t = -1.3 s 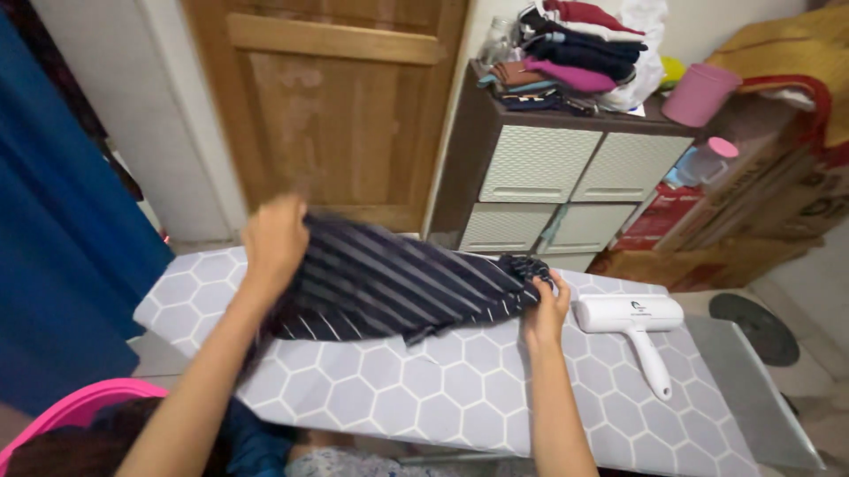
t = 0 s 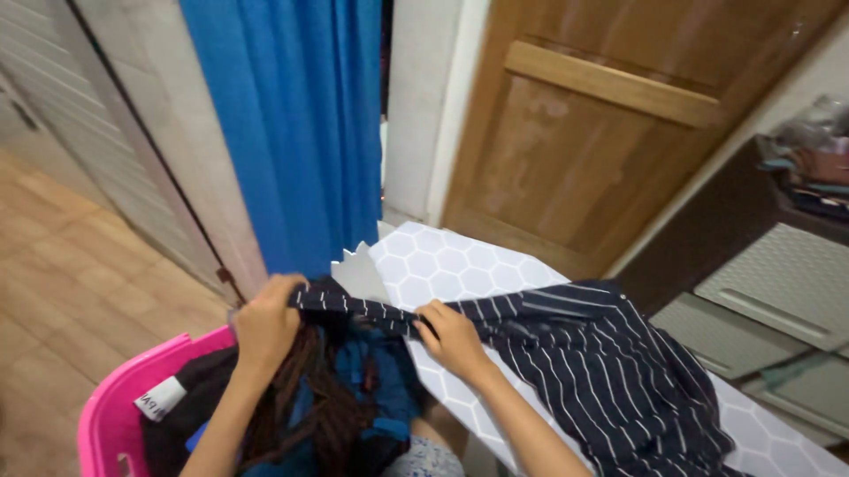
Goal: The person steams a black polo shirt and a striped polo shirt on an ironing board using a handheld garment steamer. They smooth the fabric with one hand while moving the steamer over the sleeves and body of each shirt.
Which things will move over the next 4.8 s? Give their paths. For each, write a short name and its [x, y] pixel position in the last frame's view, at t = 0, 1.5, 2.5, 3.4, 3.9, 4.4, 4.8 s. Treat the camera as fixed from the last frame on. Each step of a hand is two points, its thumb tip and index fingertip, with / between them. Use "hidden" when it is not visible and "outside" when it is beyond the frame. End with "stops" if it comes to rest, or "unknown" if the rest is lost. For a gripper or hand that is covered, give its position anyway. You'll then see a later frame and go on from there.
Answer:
dark striped long-sleeve polo shirt: [604, 371] [530, 391] [566, 399] [525, 344] [557, 335] [568, 342] [595, 367]
left hand: [286, 306]/[298, 285] [441, 322]/[445, 316] [683, 319]/[677, 312] [566, 273]/[560, 267] outside/[709, 459] [702, 468]/[717, 461] [618, 423]/[664, 427]
right hand: [416, 323]/[418, 312] outside [641, 461]/[632, 441] outside outside outside outside

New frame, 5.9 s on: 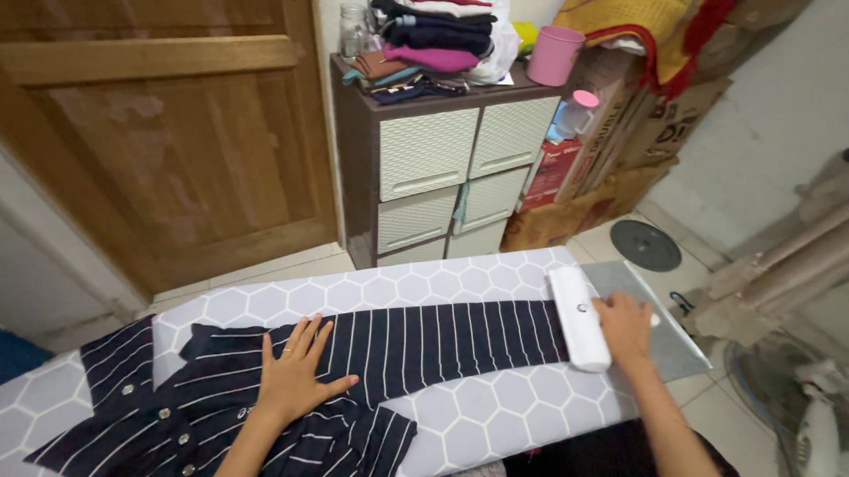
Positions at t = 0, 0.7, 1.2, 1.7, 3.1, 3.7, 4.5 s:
dark striped long-sleeve polo shirt: [259, 397] [259, 397] [259, 397] [259, 397] [259, 397] [309, 371] [244, 441]
white T-shaped handheld steamer: [585, 317] [588, 323] [459, 324] [629, 319] [423, 335] [641, 315] [558, 314]
left hand: [355, 382]/[328, 320] [400, 338]/[385, 303] [406, 341]/[403, 310] [402, 341]/[394, 306] [394, 341]/[387, 303] [312, 361]/[303, 307] [345, 408]/[365, 359]
right hand: [590, 311]/[586, 303] [583, 316]/[585, 313] [475, 306]/[471, 301] [635, 309]/[638, 308] [449, 320]/[441, 311] [646, 318]/[641, 308] [576, 322]/[576, 309]

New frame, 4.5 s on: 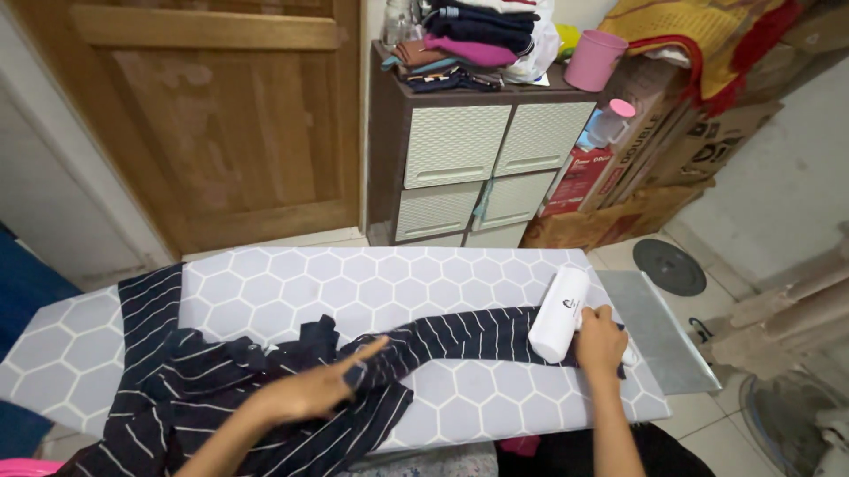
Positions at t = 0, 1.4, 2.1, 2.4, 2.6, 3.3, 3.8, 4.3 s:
dark striped long-sleeve polo shirt: [259, 391] [273, 325] [266, 328] stops
white T-shaped handheld steamer: [564, 315] [560, 308] [380, 336] [545, 293] [535, 286] [566, 289] [348, 356] [581, 300]
left hand: [349, 384]/[372, 340] [260, 397]/[271, 386] [334, 354]/[329, 318] [334, 364]/[329, 316] [337, 363]/[329, 314] [325, 380]/[317, 318] [303, 354]/[293, 317] [329, 358]/[315, 316]
right hand: [583, 329]/[584, 316] [582, 308]/[577, 299] [404, 318]/[396, 312] [548, 290]/[548, 285] [542, 276]/[540, 272] [578, 285]/[571, 277] [383, 328]/[378, 326] [595, 298]/[586, 289]

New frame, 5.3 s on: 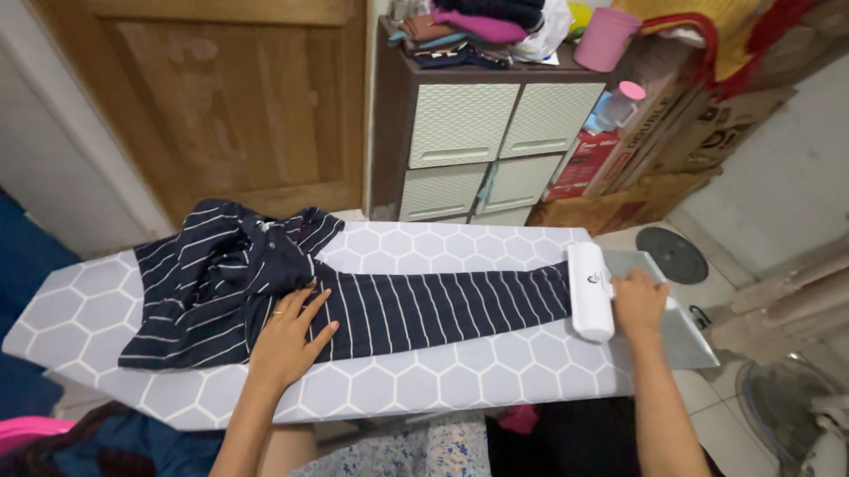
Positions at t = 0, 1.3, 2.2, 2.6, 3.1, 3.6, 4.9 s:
dark striped long-sleeve polo shirt: [272, 294] [272, 294] [272, 294] [272, 294] [272, 294] [272, 294] [258, 126]
white T-shaped handheld steamer: [594, 291] [576, 298] [586, 288] [381, 320] [616, 303] [596, 270] [606, 278]
left hand: [335, 325]/[326, 290] [338, 325]/[328, 289] [331, 331]/[323, 293] [323, 332]/[316, 294] [321, 341]/[314, 307] [292, 363]/[303, 304] outside
right hand: [617, 289]/[609, 281] [605, 302]/[599, 290] [609, 290]/[601, 283] [410, 298]/[410, 297] [631, 315]/[634, 299] [580, 290]/[596, 287] [573, 280]/[581, 271]

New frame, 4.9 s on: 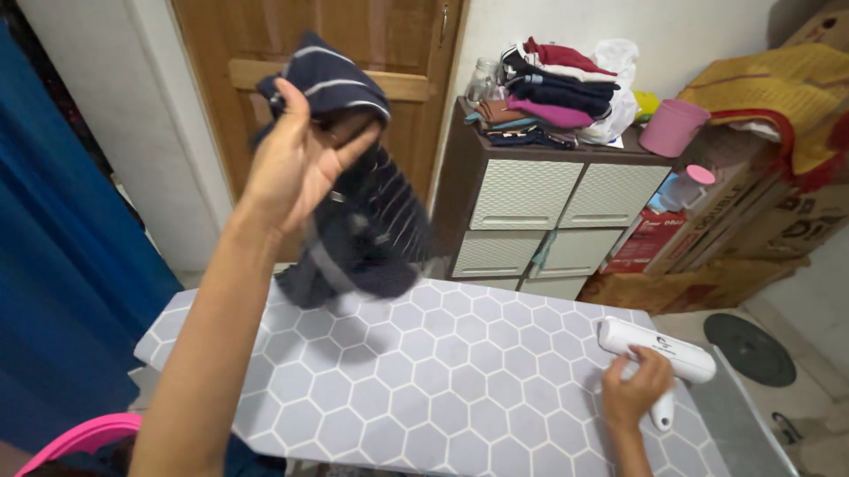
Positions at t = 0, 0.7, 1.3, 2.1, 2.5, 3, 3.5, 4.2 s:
dark striped long-sleeve polo shirt: [352, 192] [362, 244] [321, 219] [299, 339] [304, 341] [321, 333] [349, 327] [355, 336]
left hand: [285, 89]/[343, 87] [327, 139]/[390, 152] [206, 159]/[221, 173] [372, 411]/[368, 377] [363, 415]/[381, 367] [324, 407]/[336, 378] [384, 373]/[381, 350] [358, 359]/[347, 337]
right hand: [620, 356]/[629, 348] [356, 306]/[356, 291] [493, 217]/[488, 207] [451, 337]/[445, 310] [503, 356]/[513, 352] [643, 399]/[661, 396] [627, 433]/[638, 400] [659, 449]/[663, 454]

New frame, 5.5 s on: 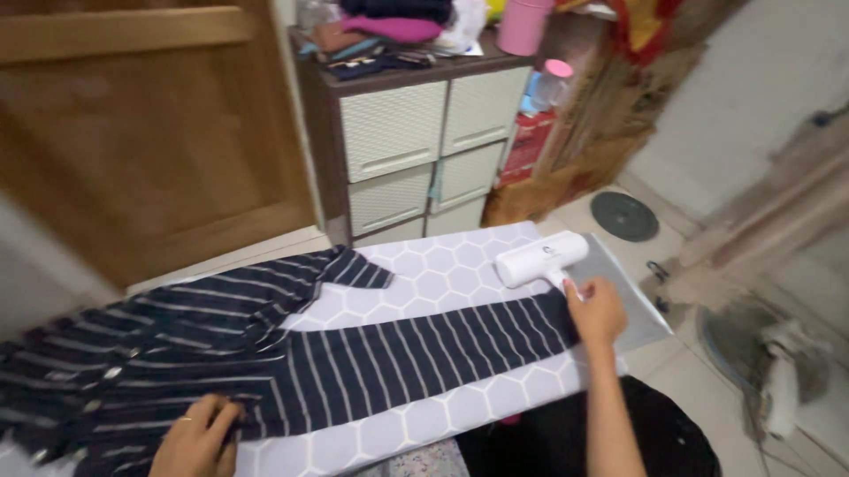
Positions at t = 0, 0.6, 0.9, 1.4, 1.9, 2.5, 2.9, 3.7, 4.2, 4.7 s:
dark striped long-sleeve polo shirt: [232, 364] [232, 364] [232, 364] [232, 364] [232, 364] [232, 364] [232, 364] [232, 364] [232, 364] [171, 348]
white T-shaped handheld steamer: [545, 265] [387, 317] [430, 343] [421, 340] [543, 316] [316, 397] [566, 313] [549, 335] [558, 253] [557, 261]
left hand: [230, 446]/[240, 412] [275, 402]/[278, 372] [288, 394]/[280, 355] [296, 392]/[291, 355] [288, 396]/[283, 356] [244, 390]/[221, 352] [252, 395]/[235, 357] [296, 401]/[279, 358] [284, 448]/[286, 386] [234, 303]/[248, 262]
right hand: [568, 283]/[583, 292] [421, 301]/[408, 289] [455, 327]/[446, 320] [454, 321]/[443, 313] [554, 304]/[549, 297] [355, 364]/[347, 356] [584, 306]/[576, 298] [562, 322]/[557, 316] [552, 276]/[573, 257] [540, 347]/[544, 331]

